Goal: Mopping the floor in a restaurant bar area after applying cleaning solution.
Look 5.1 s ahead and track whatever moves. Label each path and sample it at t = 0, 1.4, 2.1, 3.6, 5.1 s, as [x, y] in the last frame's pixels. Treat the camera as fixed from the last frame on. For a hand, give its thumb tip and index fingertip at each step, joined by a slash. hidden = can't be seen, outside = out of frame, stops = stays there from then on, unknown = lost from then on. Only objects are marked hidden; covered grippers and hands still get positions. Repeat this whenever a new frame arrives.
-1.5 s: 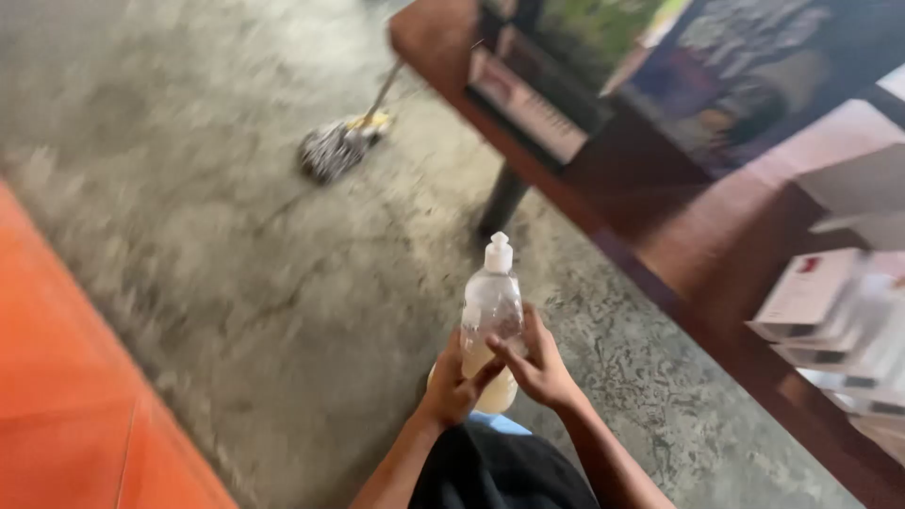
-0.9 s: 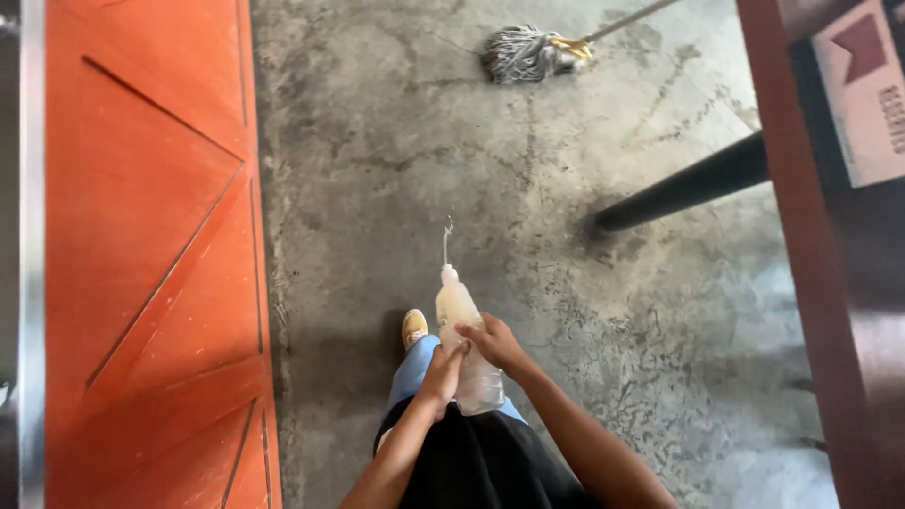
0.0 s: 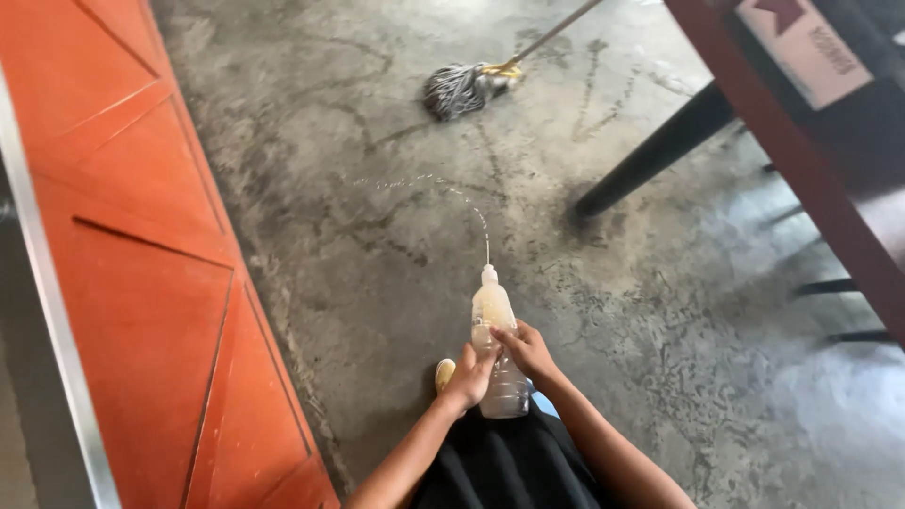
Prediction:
clear squeeze bottle of yellowish cleaner: [498, 345] [844, 300] outside hidden outside
string mop with a long white handle: [559, 28] [559, 28] [559, 28] outside [628, 288]
left hand: [496, 345]/[485, 348] [889, 341]/[887, 274] outside outside [658, 335]/[613, 325]
right hand: [496, 326]/[494, 322] outside outside outside [772, 487]/[736, 465]

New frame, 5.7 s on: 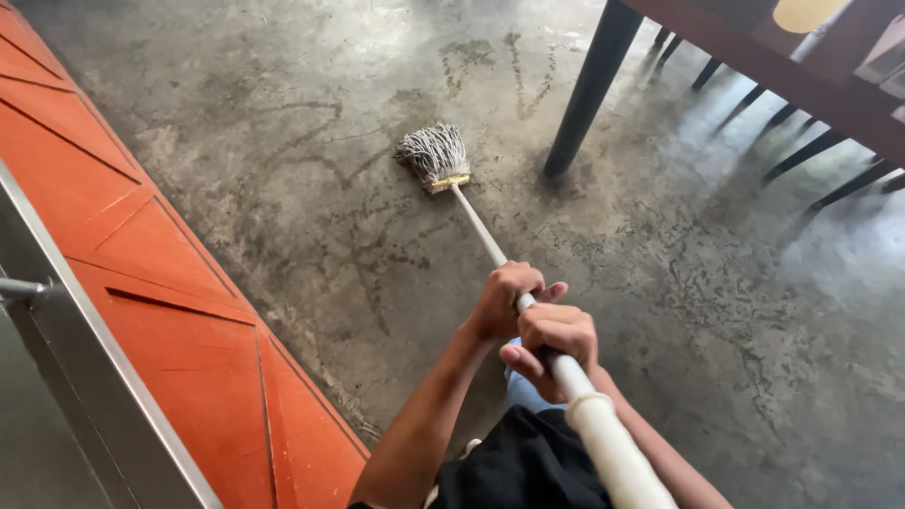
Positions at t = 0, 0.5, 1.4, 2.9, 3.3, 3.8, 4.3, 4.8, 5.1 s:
string mop with a long white handle: [486, 238] [413, 164] outside outside outside outside outside outside outside
left hand: [560, 290]/[530, 298] [479, 243]/[457, 250] [407, 96]/[395, 90] [287, 133]/[280, 126] [322, 117]/[318, 112] outside outside [272, 22]/[270, 5] [240, 72]/[240, 63]
right hand: [502, 349]/[538, 357] [411, 269]/[436, 284] [329, 38]/[346, 50] [158, 76]/[166, 82] [212, 48]/[214, 57] outside outside outside outside

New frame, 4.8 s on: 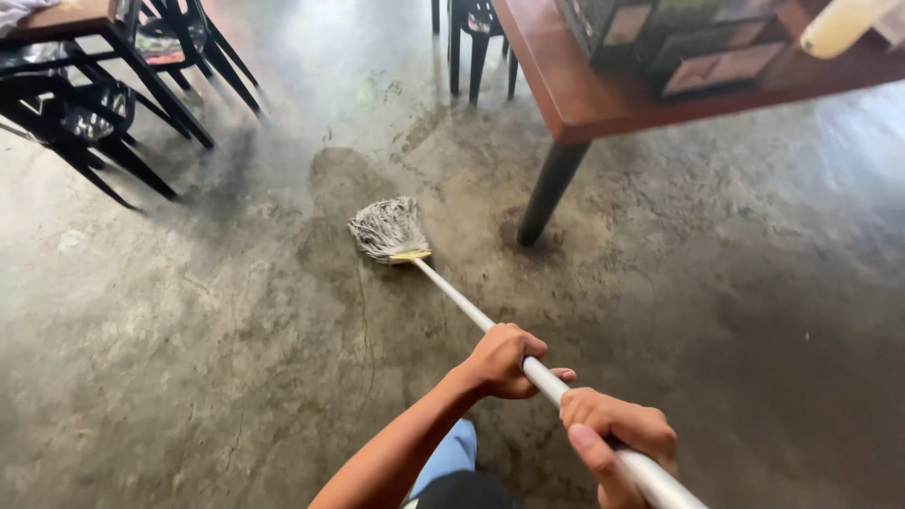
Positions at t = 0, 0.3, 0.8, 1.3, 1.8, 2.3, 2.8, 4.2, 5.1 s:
string mop with a long white handle: [462, 303] [492, 386] [453, 297] [432, 109] [421, 58] [457, 138] [521, 325] [486, 28] [617, 230]
left hand: [566, 379]/[512, 370] [574, 463]/[536, 457] [497, 368]/[483, 358] [469, 190]/[457, 178] [452, 132]/[444, 119] [499, 215]/[481, 201] [578, 418]/[551, 403] [489, 129]/[470, 100] [682, 321]/[670, 310]
right hand: [585, 427]/[597, 447] outside [497, 425]/[508, 443] [461, 155]/[468, 170] [445, 101]/[452, 109] [486, 219]/[497, 227] [608, 503]/outside [492, 67]/[498, 75] [745, 325]/[750, 330]

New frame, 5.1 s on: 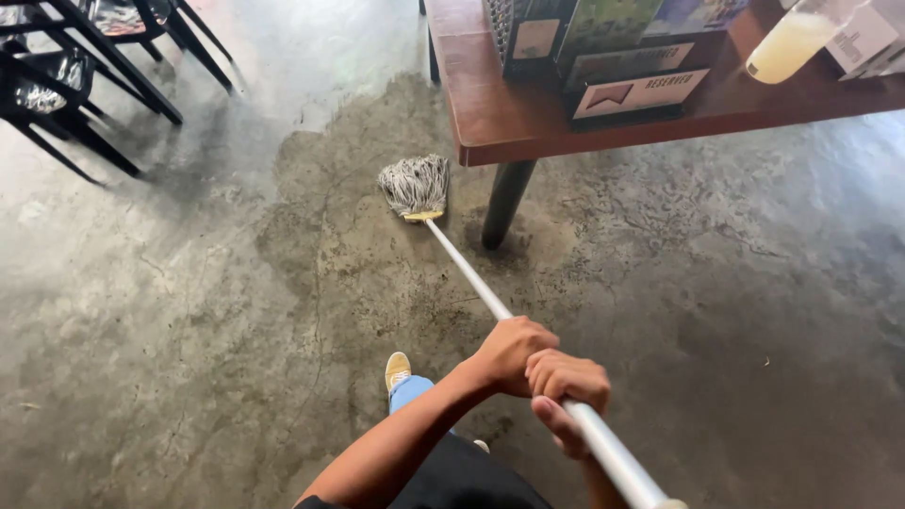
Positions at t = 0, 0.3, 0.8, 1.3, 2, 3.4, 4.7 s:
string mop with a long white handle: [474, 279] [459, 253] [441, 159] [517, 301] [574, 406] [754, 348] [639, 241]
left hand: [547, 373]/[536, 361] [514, 348]/[506, 337] [482, 229]/[475, 226] [568, 351]/[554, 342] [629, 453]/[610, 439] [814, 381]/[788, 378] [667, 277]/[647, 281]
right hand: [537, 404]/[555, 405] [500, 355]/[513, 368] [465, 255]/[481, 265] [567, 371]/[581, 385] outside outside [729, 311]/[740, 310]

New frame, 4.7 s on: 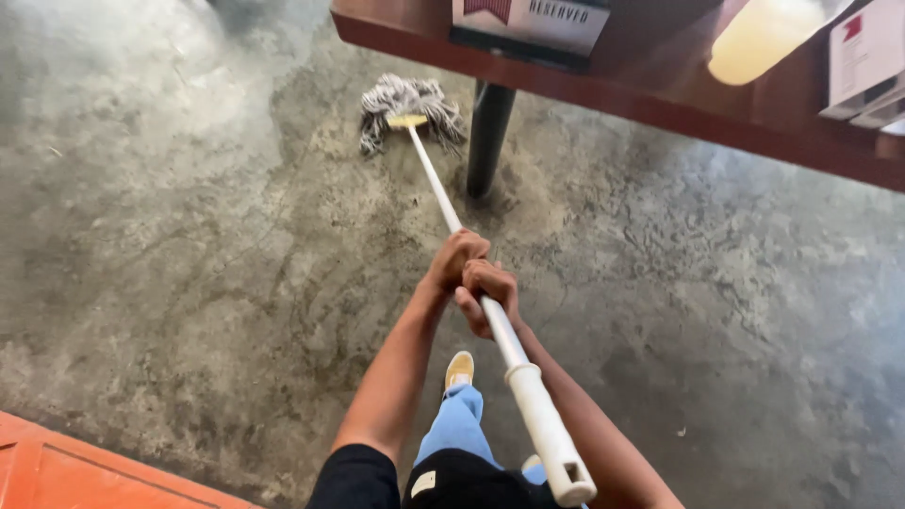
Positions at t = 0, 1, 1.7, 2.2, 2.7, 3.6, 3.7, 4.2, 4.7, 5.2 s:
string mop with a long white handle: [443, 201] [688, 453] [495, 261] [459, 185] [680, 296] [619, 359] [570, 332] [332, 220] [321, 218] [665, 434]
left hand: [490, 262]/[470, 258] [789, 497]/[753, 502] [568, 310]/[548, 313] [528, 234]/[513, 236] [780, 318]/[756, 314] [710, 355]/[680, 371] [665, 326]/[635, 342] [431, 237]/[416, 246] [425, 234]/[414, 239] [754, 370]/[724, 380]
right hand: [459, 290]/[476, 297] outside [577, 356]/[591, 356] [532, 254]/[545, 257] outside/[901, 359] [839, 459]/[812, 435] [773, 413]/[751, 393] [411, 274]/[429, 266] [408, 260]/[425, 259] outside/[879, 443]

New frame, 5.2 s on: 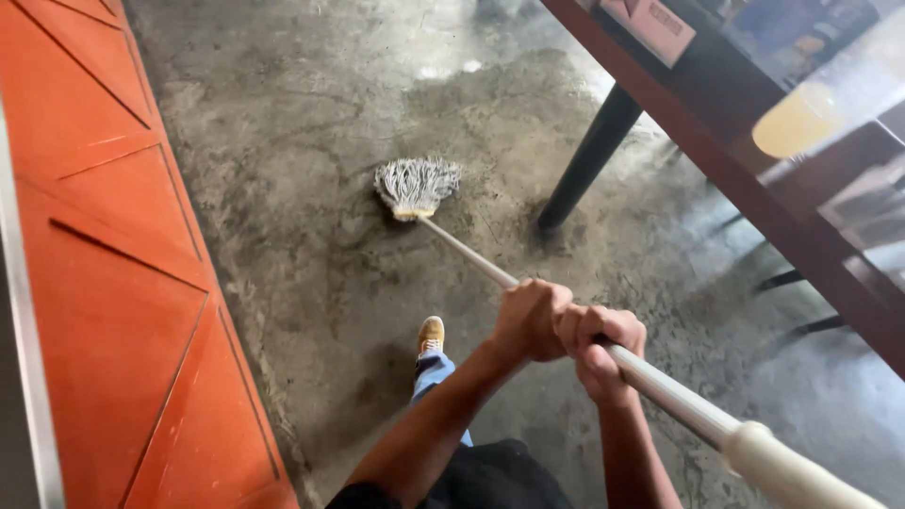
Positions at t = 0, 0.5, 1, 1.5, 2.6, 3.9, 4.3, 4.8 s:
string mop with a long white handle: [475, 259] [478, 372] [404, 238] [359, 139] outside [319, 208] [332, 260] outside
left hand: [581, 324]/[557, 319] [580, 459]/[550, 452] [484, 313]/[456, 316] [417, 211]/[403, 212] outside [391, 261]/[377, 260] [419, 320]/[397, 320] outside
right hand: [592, 353]/[589, 351] outside [454, 340]/[469, 342] [380, 212]/[391, 211] outside [358, 295]/[368, 286] [371, 373]/[396, 365] outside

